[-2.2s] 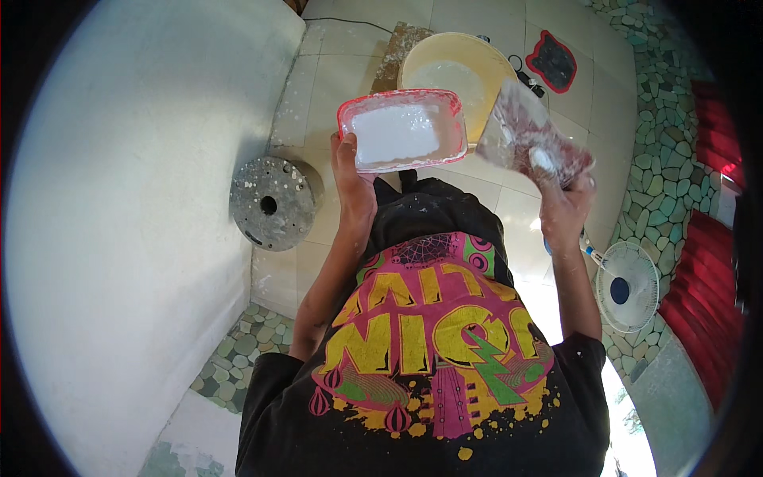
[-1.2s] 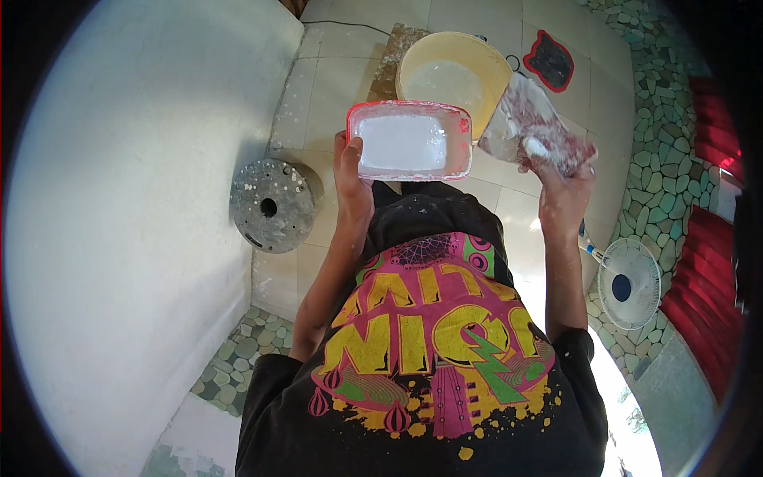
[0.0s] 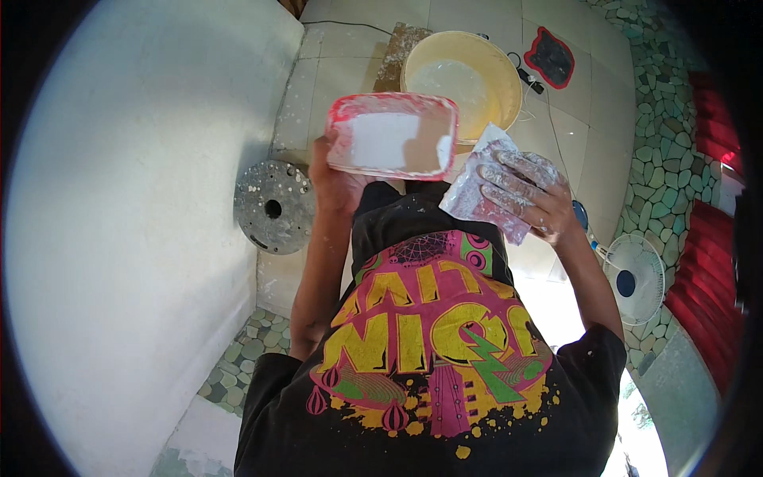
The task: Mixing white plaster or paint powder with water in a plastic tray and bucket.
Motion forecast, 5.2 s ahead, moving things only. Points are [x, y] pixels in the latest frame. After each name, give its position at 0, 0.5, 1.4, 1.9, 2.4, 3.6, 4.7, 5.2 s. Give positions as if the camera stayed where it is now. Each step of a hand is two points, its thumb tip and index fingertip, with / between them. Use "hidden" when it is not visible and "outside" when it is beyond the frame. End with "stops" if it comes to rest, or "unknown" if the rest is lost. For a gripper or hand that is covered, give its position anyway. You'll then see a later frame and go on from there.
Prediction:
red plastic mixing tray: [392, 136] [370, 128] [398, 138] [406, 141] [414, 143] [443, 131] [469, 38] [466, 59]
plaster-stained dark red scraper: [486, 185] [534, 139] [524, 127] [529, 133] [504, 139] [448, 137] [487, 19] [478, 52]
left hand: [328, 133]/[360, 117] [304, 139]/[320, 120] [342, 146]/[342, 131] [350, 148]/[351, 133] [371, 152]/[360, 135] [392, 124]/[395, 102] [436, 15]/[441, 16] [430, 33]/[431, 40]
right hand: [507, 209]/[496, 197] [529, 165]/[528, 148] [516, 148]/[514, 135] [519, 154]/[520, 139] [502, 160]/[503, 141] [478, 162]/[463, 129] [509, 38]/[502, 19] [526, 40]/[522, 25]

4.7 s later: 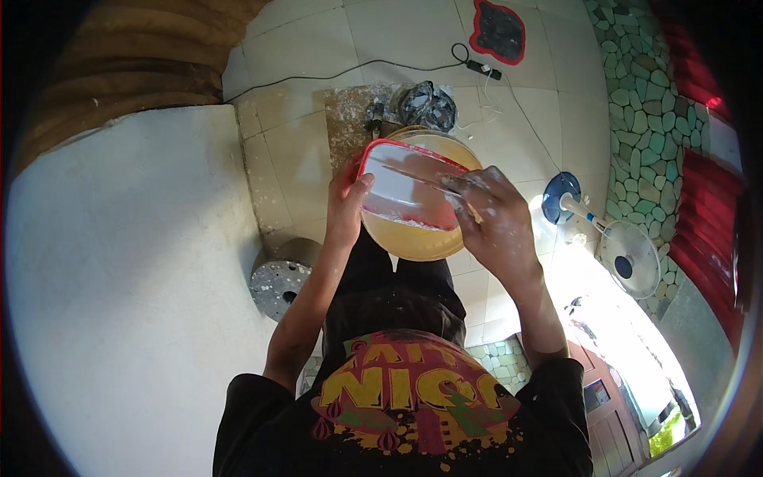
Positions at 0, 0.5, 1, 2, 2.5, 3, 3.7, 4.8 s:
red plastic mixing tray: [415, 185] [417, 186] [347, 114] [385, 108] [396, 106] stops
plaster-stained dark red scraper: [432, 182] [427, 163] [346, 91] [386, 92] [390, 89] [391, 87] stops
left hand: [368, 174]/[372, 150] [368, 181]/[370, 162] [301, 125]/[309, 113] [353, 112]/[364, 105] [366, 110]/[372, 104] [365, 110]/[370, 102] [367, 111]/[370, 98] [373, 110]/[371, 100]
right hand: [463, 202]/[451, 181] [480, 121]/[472, 99] [419, 122]/[416, 119] [448, 109]/[441, 104] [413, 99]/[408, 89] [421, 101]/[415, 86] [420, 100]/[413, 85] [415, 115]/[390, 108]

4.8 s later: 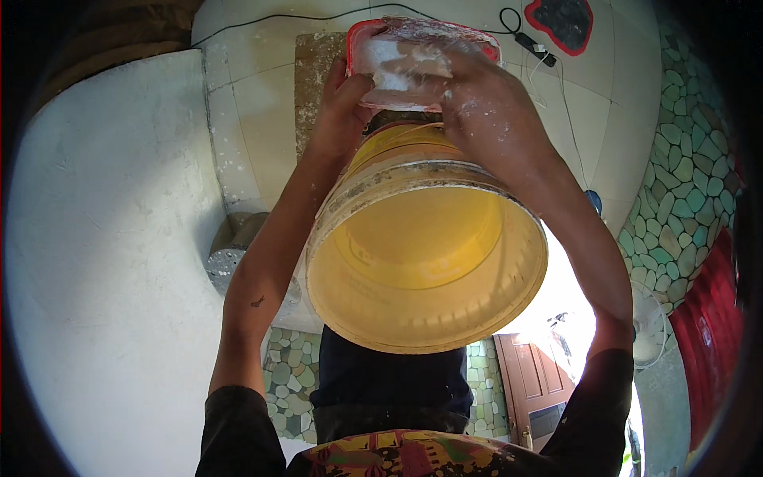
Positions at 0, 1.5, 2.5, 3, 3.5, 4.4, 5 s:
red plastic mixing tray: [420, 66] [457, 409] [258, 452] stops
plaster-stained dark red scraper: [427, 35] [424, 470] [252, 467] stops
left hand: [369, 77]/[371, 56] [360, 419]/[324, 344] [247, 450]/[240, 428] [246, 449]/[240, 431] stops
right hand: [452, 104]/[405, 81] [486, 468]/outside [274, 476]/[247, 470] [273, 472]/[251, 465] [270, 467]/[251, 459] stops

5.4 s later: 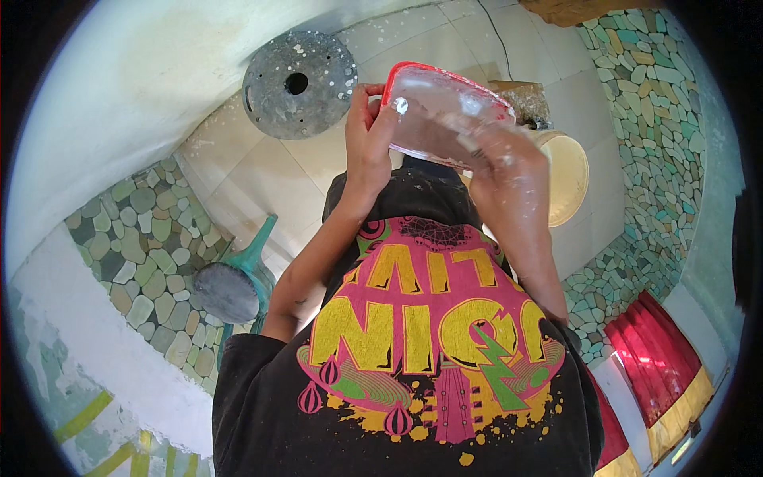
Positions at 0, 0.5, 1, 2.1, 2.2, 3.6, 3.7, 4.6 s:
red plastic mixing tray: [446, 116] [446, 123] [449, 123] [452, 120] [449, 118] [465, 117] stops
plaster-stained dark red scraper: [459, 128] [458, 146] [445, 141] [457, 132] [474, 122] [459, 124] [477, 106] [472, 107]
left hand: [392, 105]/[392, 91] [396, 108]/[391, 87] [396, 108]/[396, 92] [398, 106]/[397, 93] [394, 105]/[395, 93] [416, 97]/[417, 84] [413, 98]/[414, 85] [409, 97]/[410, 81]
right hand: [480, 154]/[454, 119] [496, 168]/[482, 137] [468, 161]/[445, 131] [482, 153]/[458, 121] [490, 145]/[470, 111] [476, 148]/[463, 114] [482, 139]/[472, 105] [494, 136]/[473, 95]

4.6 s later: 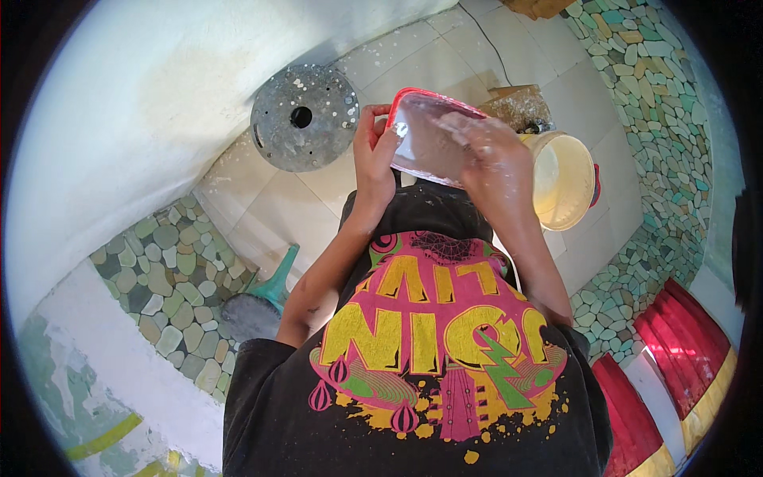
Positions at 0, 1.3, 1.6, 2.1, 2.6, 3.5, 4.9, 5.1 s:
red plastic mixing tray: [445, 137] [439, 144] [444, 142] [446, 140] [448, 141] [454, 140] [461, 145] [463, 146]
plaster-stained dark red scraper: [453, 128] [451, 153] [465, 139] [455, 148] [471, 126] [472, 131] [473, 157] [480, 142]
left hand: [392, 127]/[393, 111] [385, 132]/[391, 119] [389, 130]/[395, 116] [396, 131]/[396, 115] [400, 130]/[400, 115] [392, 129]/[404, 122] [410, 132]/[411, 118] [414, 134]/[415, 119]
right hand: [479, 152]/[451, 116] [465, 173]/[446, 146] [480, 161]/[465, 132] [470, 172]/[452, 145] [486, 149]/[471, 123] [480, 159]/[463, 126] [479, 169]/[457, 143] [477, 167]/[462, 136]

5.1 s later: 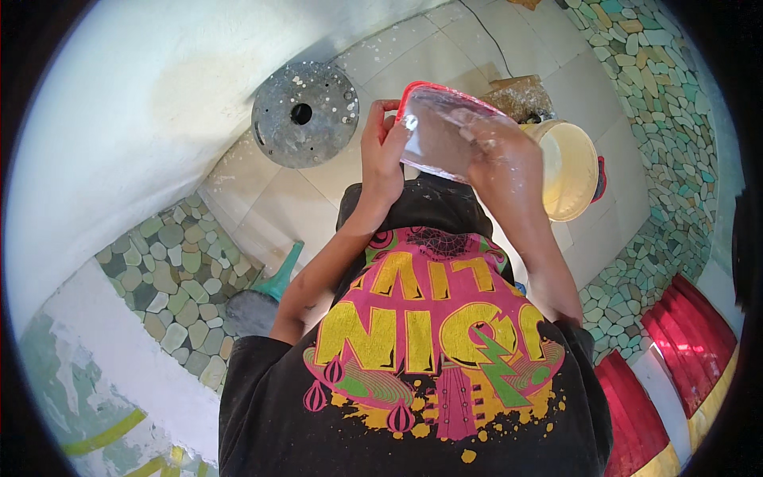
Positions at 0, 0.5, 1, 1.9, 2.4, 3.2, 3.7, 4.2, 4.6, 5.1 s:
red plastic mixing tray: [454, 132] [453, 130] [456, 133] [456, 142] [457, 134] [455, 135] [449, 137] [445, 140] [452, 143] [448, 152]
plaster-stained dark red scraper: [470, 126] [467, 135] [467, 143] [467, 141] [461, 140] [453, 147] [457, 138] [453, 141] [457, 137] [466, 132]
right hand: [468, 152]/[451, 120] [477, 159]/[456, 126] [472, 161]/[455, 136] [475, 158]/[467, 138] [472, 154]/[474, 142] [465, 158]/[457, 142] [464, 161]/[450, 137] [458, 167]/[438, 141] [463, 161]/[451, 135] [473, 164]/[467, 137]

